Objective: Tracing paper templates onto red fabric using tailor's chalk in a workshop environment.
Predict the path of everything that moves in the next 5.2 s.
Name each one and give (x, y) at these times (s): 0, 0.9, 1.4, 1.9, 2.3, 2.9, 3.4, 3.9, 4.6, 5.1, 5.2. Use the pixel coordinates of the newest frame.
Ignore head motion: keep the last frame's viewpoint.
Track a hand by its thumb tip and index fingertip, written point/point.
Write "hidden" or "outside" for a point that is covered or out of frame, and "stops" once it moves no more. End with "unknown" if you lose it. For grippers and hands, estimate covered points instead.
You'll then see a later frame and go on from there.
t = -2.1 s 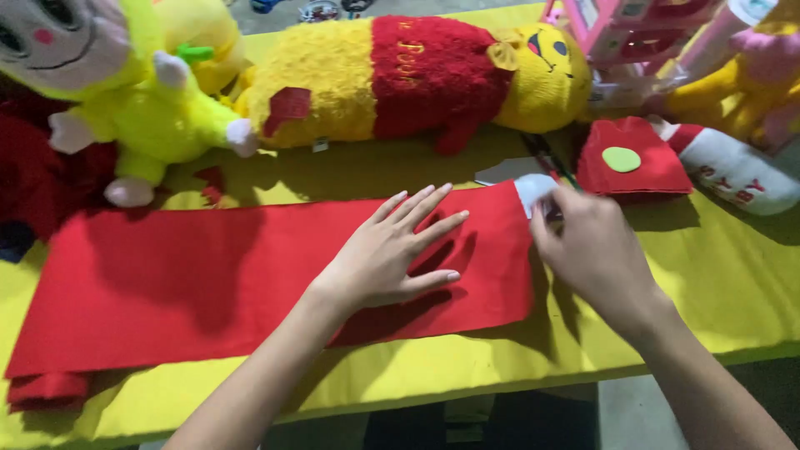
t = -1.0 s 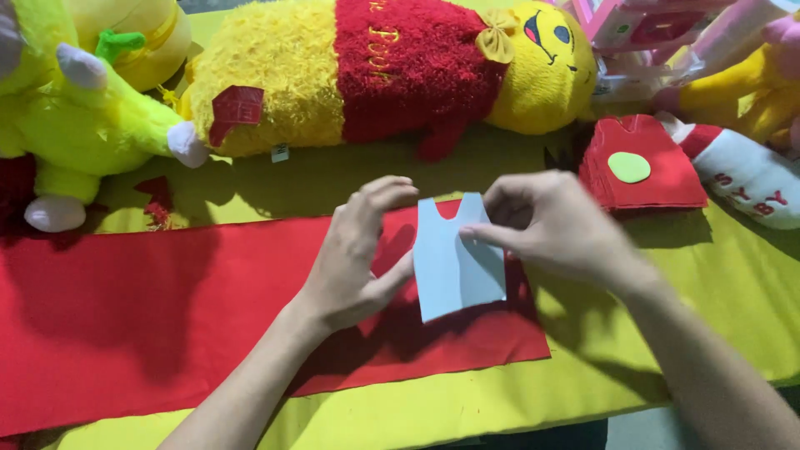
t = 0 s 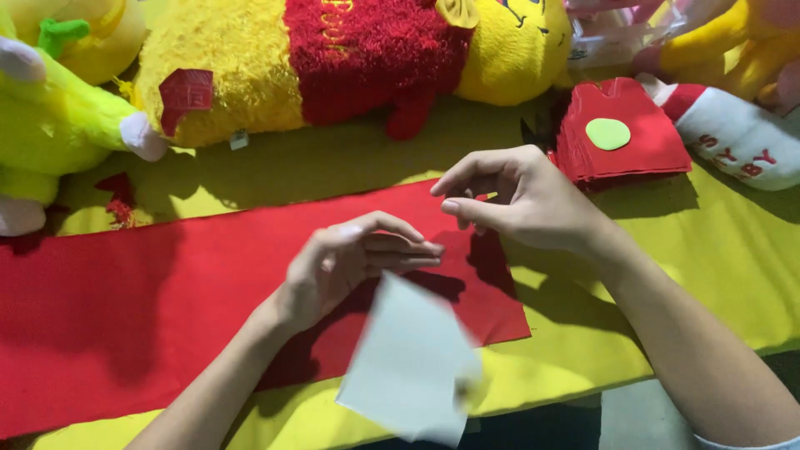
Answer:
white paper shirt template: (412, 360) (400, 250) (451, 292) (467, 305) (472, 297) stops
red and green thread snips: (538, 140) hidden hidden (513, 162) (529, 158) (514, 168) (530, 170) stops
left hand: (358, 228)/(419, 243) (410, 259)/(395, 245) (460, 364)/(467, 283) (458, 334)/(475, 285) (465, 327)/(474, 276) (469, 341)/(491, 290) (469, 343)/(492, 289) (477, 350)/(495, 293) (480, 348)/(496, 295) (473, 344)/(495, 294) (471, 343)/(495, 296)
right hand: (443, 209)/(435, 198) (460, 161)/(455, 172) (483, 169)/(493, 150) (490, 171)/(505, 146) (528, 150)/(520, 132) (502, 147)/(502, 141) (498, 145)/(503, 136) stops

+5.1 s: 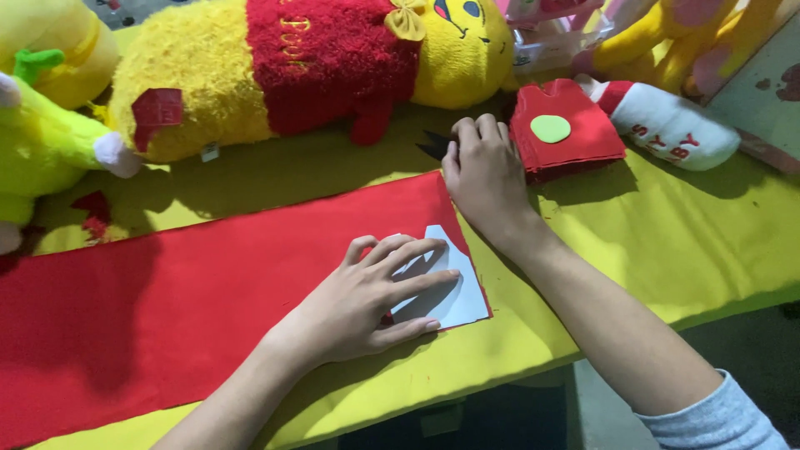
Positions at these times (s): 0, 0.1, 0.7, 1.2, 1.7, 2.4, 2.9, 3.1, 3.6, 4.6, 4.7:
yellow-green tailor's chalk: (550, 127) (550, 127) (550, 127) (550, 127) (537, 111) (473, 222) (480, 249) (483, 250) (485, 250) stops
right hand: (453, 146)/(456, 135) (453, 146)/(457, 135) (453, 147)/(457, 133) (557, 80)/(564, 82) (508, 104)/(518, 98) (456, 221)/(450, 220) (471, 242)/(462, 241) (473, 243)/(470, 246) (477, 244)/(475, 242) (468, 253)/(475, 247) (475, 252)/(476, 246)

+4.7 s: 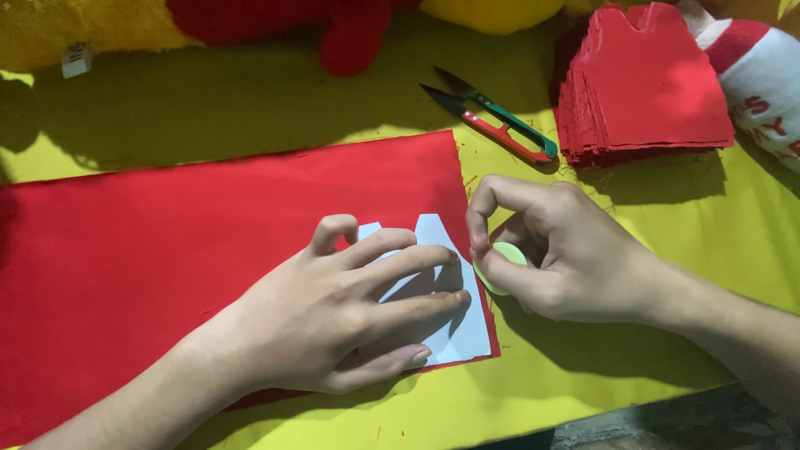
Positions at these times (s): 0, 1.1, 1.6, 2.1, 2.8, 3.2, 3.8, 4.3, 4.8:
yellow-green tailor's chalk: (500, 267) (493, 259) (493, 263) (492, 264) (492, 267) (499, 220) (494, 208) (490, 207) (484, 198)
left hand: (425, 351)/(457, 301) (426, 354)/(458, 301) (428, 356)/(456, 302) (429, 358)/(456, 304) (429, 359)/(454, 304) (431, 362)/(436, 259) (437, 363)/(392, 276) (430, 354)/(424, 272) (440, 355)/(446, 279)
right hand: (482, 258)/(486, 252) (472, 255)/(470, 243) (473, 256)/(477, 252) (477, 257)/(477, 254) (478, 258)/(483, 254) (494, 205)/(508, 210) (493, 197)/(500, 195) (484, 192)/(495, 193) (481, 184)/(490, 187)

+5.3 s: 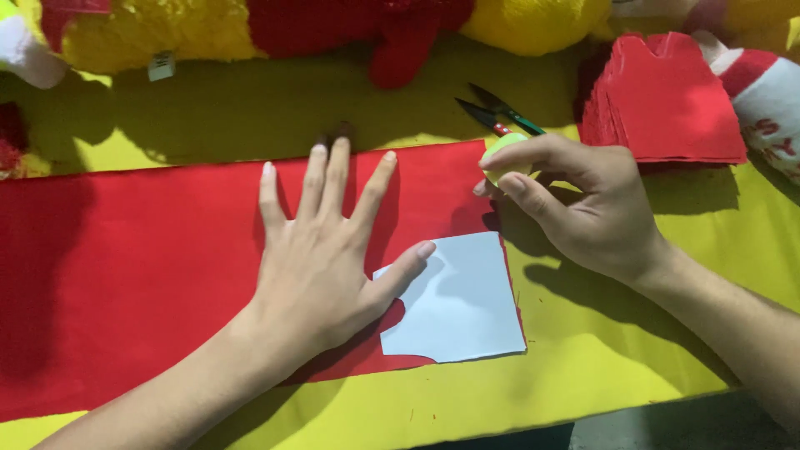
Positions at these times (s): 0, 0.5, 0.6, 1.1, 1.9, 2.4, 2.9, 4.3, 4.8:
white paper shirt template: (450, 299) (446, 306) (446, 307) (446, 306) (447, 306) (433, 316) (433, 316) (433, 316) (433, 295)
yellow-green tailor's chalk: (508, 159) (497, 162) (499, 163) (499, 174) (494, 180) (479, 169) (497, 167) (423, 100) (423, 93)
long red fabric strip: (225, 278) (225, 278) (225, 278) (225, 278) (225, 278) (225, 278) (183, 241) (169, 246) (175, 246)
left hand: (429, 247)/(390, 151) (436, 250)/(396, 149) (437, 254)/(399, 149) (428, 317)/(471, 264) (430, 315)/(473, 259) (414, 215)/(395, 134) (435, 222)/(422, 133) (333, 168)/(314, 132) (397, 244)/(391, 167)
right hand: (502, 180)/(488, 166) (490, 175)/(479, 171) (497, 174)/(482, 169) (503, 180)/(492, 157) (499, 184)/(488, 167) (474, 226)/(452, 175) (483, 196)/(481, 190) (444, 125)/(400, 116) (435, 121)/(397, 108)

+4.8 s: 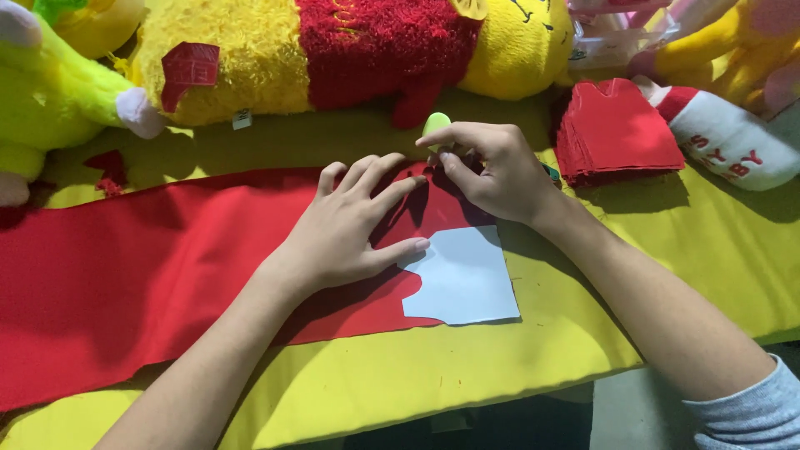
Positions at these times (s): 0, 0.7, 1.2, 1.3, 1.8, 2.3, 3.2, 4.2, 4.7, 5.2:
white paper shirt template: (458, 275) (453, 262) (422, 222) (416, 223) (420, 220) (431, 205) (460, 266) (466, 268) (467, 272) (469, 275)
yellow-green tailor's chalk: (438, 131) (437, 131) (430, 142) (427, 145) (436, 131) (457, 113) (449, 127) (456, 126) (518, 209) (513, 215)
left hand: (424, 246)/(414, 188) (422, 253)/(414, 182) (391, 200)/(387, 164) (388, 194)/(384, 163) (419, 247)/(427, 209) (429, 235)/(436, 193) (461, 307)/(482, 262) (464, 310)/(489, 265) stops
right hand: (447, 151)/(419, 142) (446, 154)/(421, 145) (426, 177)/(412, 156) (424, 187)/(411, 160) (427, 165)/(414, 136) (472, 104)/(440, 123) (460, 114)/(437, 145) (454, 128)/(448, 98) (517, 206)/(508, 197) (503, 206)/(500, 204)

